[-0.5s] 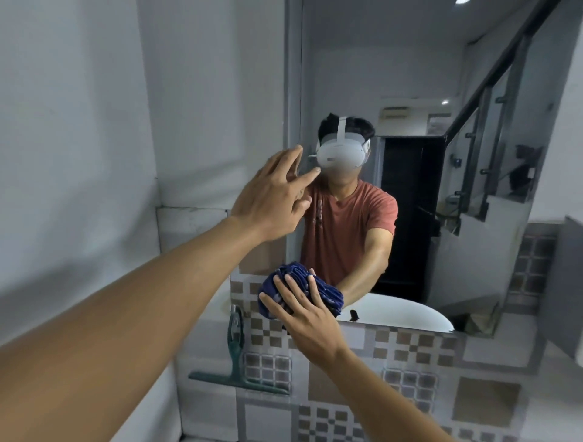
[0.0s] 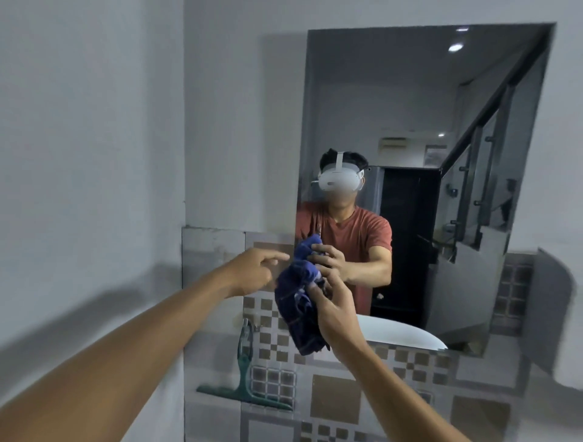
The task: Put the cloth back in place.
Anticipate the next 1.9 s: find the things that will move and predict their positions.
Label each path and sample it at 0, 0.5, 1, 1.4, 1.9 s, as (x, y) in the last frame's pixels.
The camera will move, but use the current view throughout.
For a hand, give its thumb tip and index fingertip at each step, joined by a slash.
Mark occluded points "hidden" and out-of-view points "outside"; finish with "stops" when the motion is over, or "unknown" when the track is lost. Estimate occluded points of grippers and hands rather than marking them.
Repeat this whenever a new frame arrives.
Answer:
dark blue checked cloth: (300, 305) (245, 282) (211, 243) (213, 256) (214, 254)
left hand: (269, 280)/(291, 261) (243, 248)/(240, 254) (198, 214)/(200, 213) (198, 232)/(197, 212) (204, 242)/(216, 230)
right hand: (310, 282)/(304, 269) (269, 269)/(275, 228) (230, 238)/(221, 215) (233, 240)/(226, 238) (223, 254)/(223, 239)

